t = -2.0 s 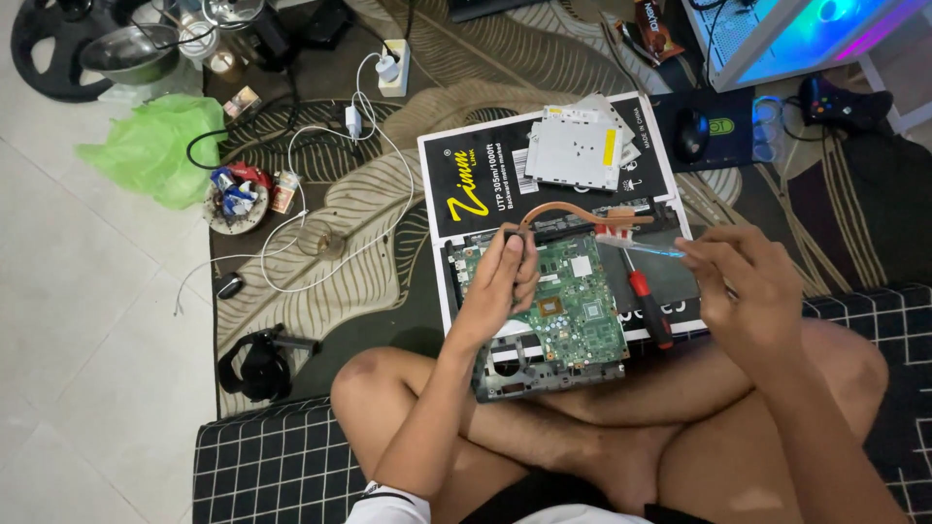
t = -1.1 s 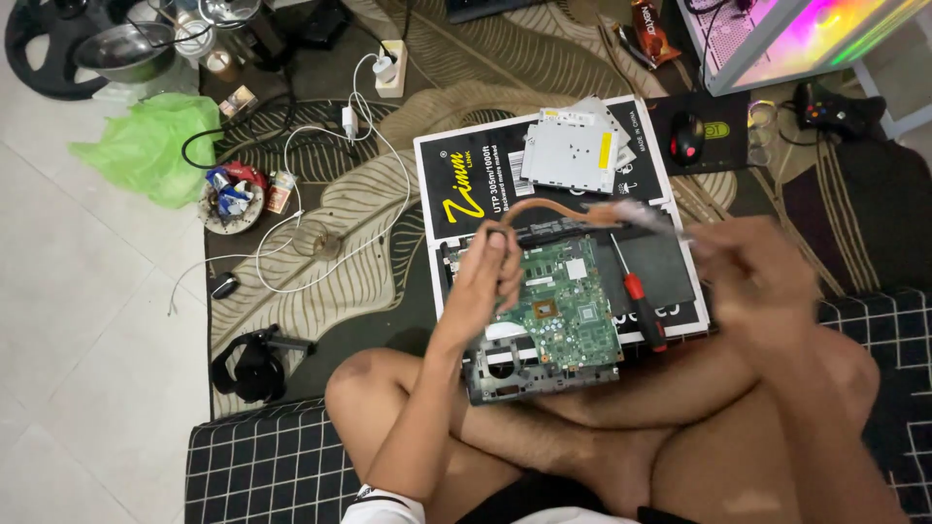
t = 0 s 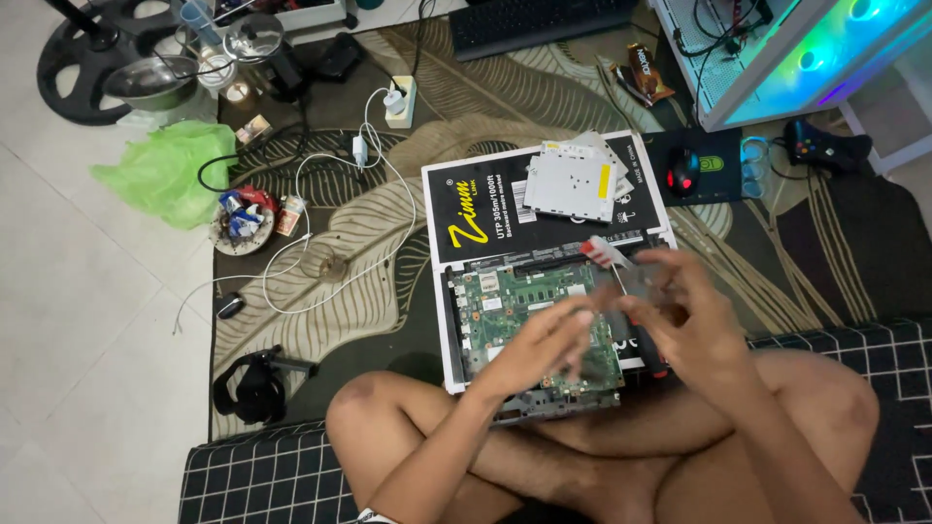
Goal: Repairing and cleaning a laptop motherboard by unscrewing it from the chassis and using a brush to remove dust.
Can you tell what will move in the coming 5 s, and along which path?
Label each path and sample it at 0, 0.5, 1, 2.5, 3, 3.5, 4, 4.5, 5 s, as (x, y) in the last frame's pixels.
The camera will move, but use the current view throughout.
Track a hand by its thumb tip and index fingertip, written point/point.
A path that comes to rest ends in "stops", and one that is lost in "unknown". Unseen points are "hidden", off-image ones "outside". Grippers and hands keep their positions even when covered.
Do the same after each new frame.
copper heat pipe heatsink: (597, 303) (579, 291) (556, 287) (574, 337) (564, 348) (564, 337) (559, 331) (569, 365) (593, 299)
clear toothbrush with red and white bristles: (635, 285) (615, 306) (643, 297) (640, 269) (644, 298) (632, 305) (629, 303) (664, 296) (719, 274)
left hand: (581, 317)/(605, 305) (573, 309)/(583, 329) (553, 291)/(583, 287) (586, 315)/(603, 335) (577, 322)/(578, 341) (573, 322)/(573, 334) (572, 323)/(567, 323) (578, 338)/(581, 361) (504, 276)/(584, 267)
right hand: (627, 298)/(644, 262) (644, 333)/(633, 312) (678, 325)/(658, 314) (658, 293)/(649, 272) (688, 319)/(674, 308) (658, 320)/(648, 317) (654, 314)/(649, 298) (638, 317)/(623, 301) (684, 285)/(675, 283)

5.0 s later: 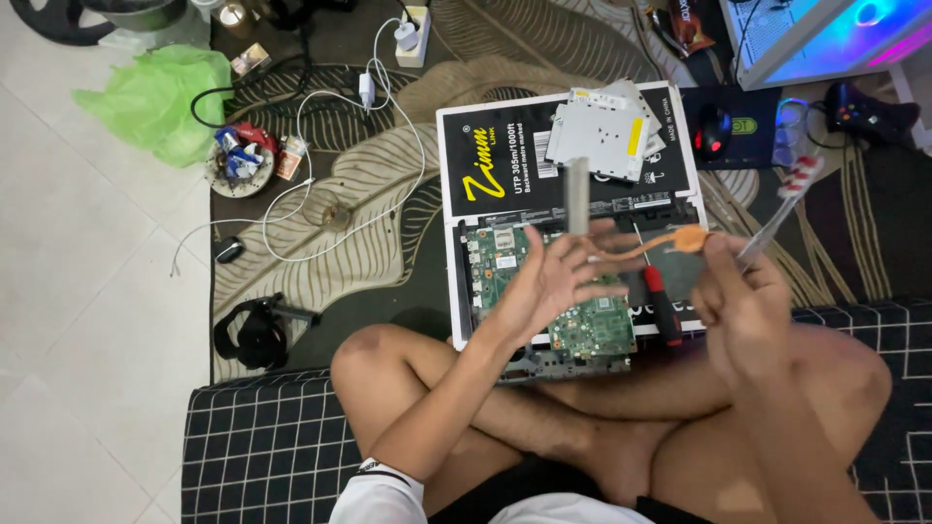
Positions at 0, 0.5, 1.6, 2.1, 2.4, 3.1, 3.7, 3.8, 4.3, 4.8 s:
copper heat pipe heatsink: (619, 256) (575, 250) (559, 235) (568, 243) (568, 233) (557, 245) (564, 251) (564, 244) (570, 258) (594, 291)
clear toothbrush with red and white bristles: (763, 237) (644, 265) (624, 270) (633, 281) (636, 280) (640, 274) (659, 261) (683, 251) (662, 266) (707, 277)
left hand: (528, 226)/(613, 222) (575, 247)/(588, 226) (572, 248)/(571, 223) (571, 257)/(578, 234) (562, 250)/(573, 225) (550, 255)/(566, 231) (553, 239)/(582, 228) (558, 238)/(585, 231) (564, 243)/(595, 232) (600, 276)/(635, 259)
right hand: (722, 247)/(711, 244) (659, 285)/(670, 284) (639, 300)/(642, 290) (649, 316)/(654, 304) (652, 318)/(654, 305) (658, 311)/(661, 301) (693, 288)/(682, 260) (702, 275)/(706, 257) (691, 282)/(686, 263) (665, 299)/(661, 275)

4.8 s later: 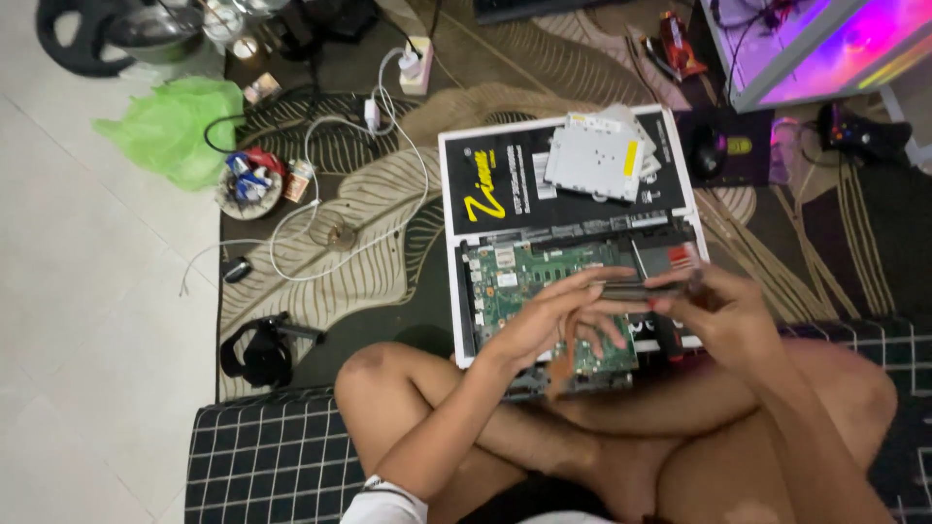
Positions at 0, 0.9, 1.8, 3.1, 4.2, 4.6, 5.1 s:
copper heat pipe heatsink: (590, 303) (468, 207) (465, 218) stops
clear toothbrush with red and white bristles: (699, 288) (539, 181) (672, 272) hidden (594, 270) stops
red and black screwdriver: (663, 317) (663, 317) (663, 317) (511, 216) (452, 212) stops
left hand: (595, 288)/(628, 272) (410, 199)/(433, 194) (442, 245)/(442, 241) (473, 263)/(439, 222) (479, 272)/(457, 235) stops
right hand: (659, 310)/(655, 286) (526, 192)/(529, 211) (674, 295)/(685, 282) (571, 261)/(614, 206) (525, 260)/(548, 218) stops

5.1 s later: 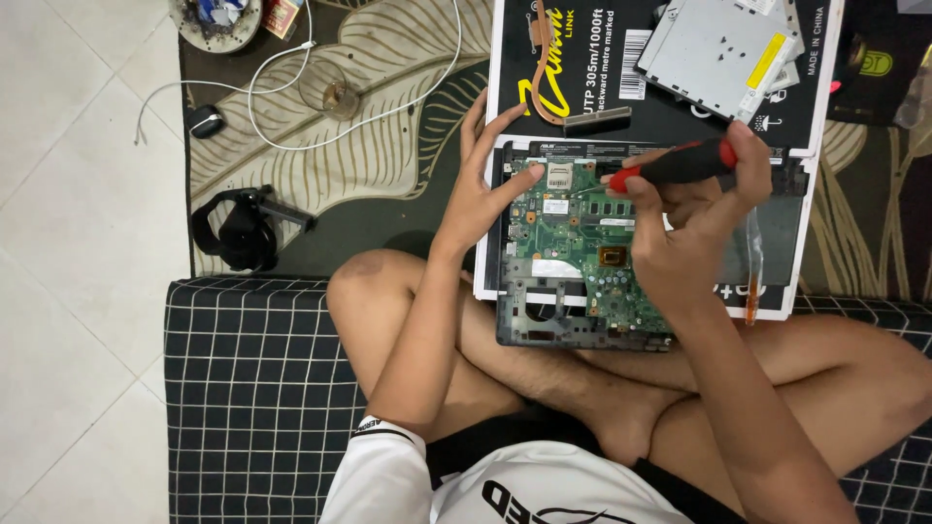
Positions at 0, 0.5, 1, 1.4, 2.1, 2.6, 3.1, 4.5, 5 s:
red and black screwdriver: (651, 172) (646, 173) (606, 187) (593, 193) (606, 171) (592, 191) (603, 183) (602, 193) (669, 195)
right hand: (634, 179)/(727, 134) (627, 184)/(721, 139) (574, 197)/(657, 187) (588, 237)/(617, 179) (655, 213)/(577, 175) (627, 207)/(630, 176) (604, 211)/(619, 182) (673, 209)/(581, 174) (695, 219)/(708, 195)

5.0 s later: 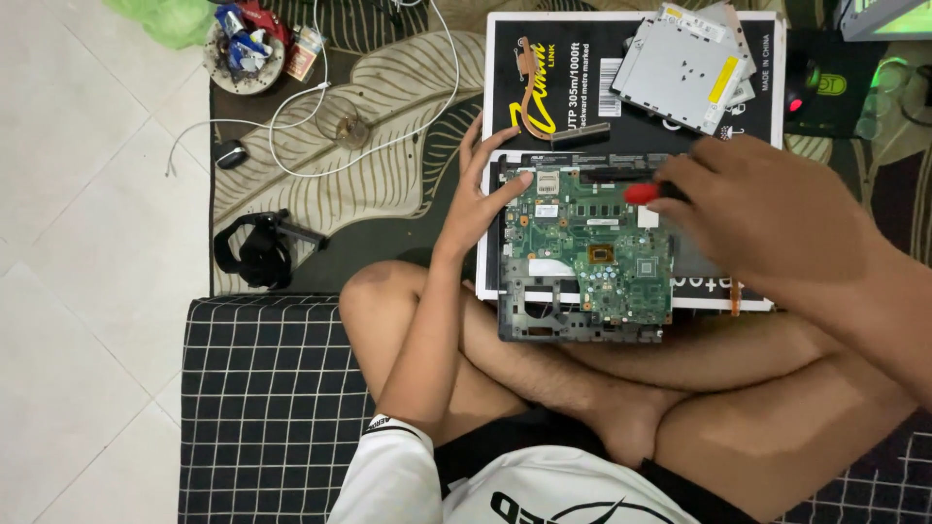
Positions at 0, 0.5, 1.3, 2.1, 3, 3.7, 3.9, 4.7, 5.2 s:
clear toothbrush with red and white bristles: (735, 291) (735, 291) (735, 291) (735, 291) (735, 291) (735, 291) (735, 291) (735, 291) (737, 235)
red and black screwdriver: (648, 192) (845, 333) outside outside (866, 355) (858, 350) (882, 334) (770, 279) (795, 258)
small wireless card with white label: (546, 211) (546, 211) (546, 211) (546, 211) (544, 188) (561, 193) (556, 235) (658, 365) (681, 224)
left hand: (531, 182)/(518, 135) (497, 178)/(497, 177) (710, 162)/(704, 153) (647, 78)/(639, 66) (541, 190)/(527, 179) (552, 201)/(541, 181) (549, 247)/(549, 219) (652, 391)/(624, 375) (683, 233)/(694, 217)
right hand: (672, 210)/(681, 189) (779, 335)/(793, 300) (841, 363)/(863, 348) (808, 355)/(821, 341) (786, 346)/(796, 331) (788, 341)/(800, 330) (785, 334)/(810, 308) (696, 259)/(721, 256) (722, 261)/(737, 264)

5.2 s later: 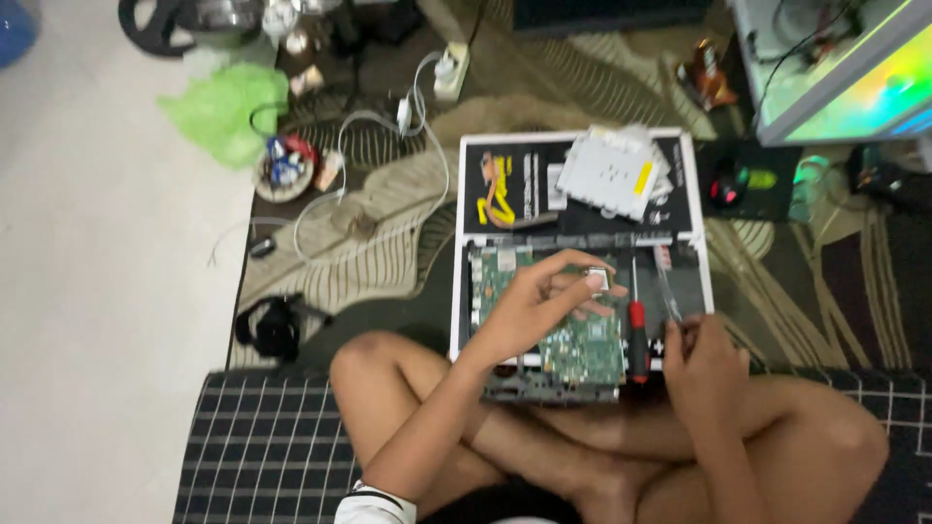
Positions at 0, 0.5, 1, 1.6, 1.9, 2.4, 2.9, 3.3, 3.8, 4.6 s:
clear toothbrush with red and white bristles: (671, 301) (657, 322) (649, 308) (672, 291) (646, 311) (644, 324) (667, 298) (627, 312) (634, 306) (622, 318)
small wireless card with white label: (597, 279) (606, 266) (594, 265) (591, 264) (589, 266) (590, 276) (587, 282) (591, 273) (584, 270) (577, 261)
left hand: (594, 285)/(607, 274) (597, 269)/(603, 258) (587, 268)/(590, 257) (587, 262)/(591, 253) (583, 269)/(586, 259) (583, 277)/(593, 265) (583, 283)/(595, 267) (589, 274)/(593, 265) (581, 273)/(584, 261) (574, 264)/(573, 255)
right hand: (673, 330)/(688, 333) (664, 358)/(667, 332) (665, 341)/(659, 325) (679, 318)/(686, 316) (656, 340)/(657, 332) (657, 352)/(655, 333) (676, 328)/(675, 322) (634, 347)/(629, 342) (643, 337)/(632, 338) (630, 349)/(623, 349)

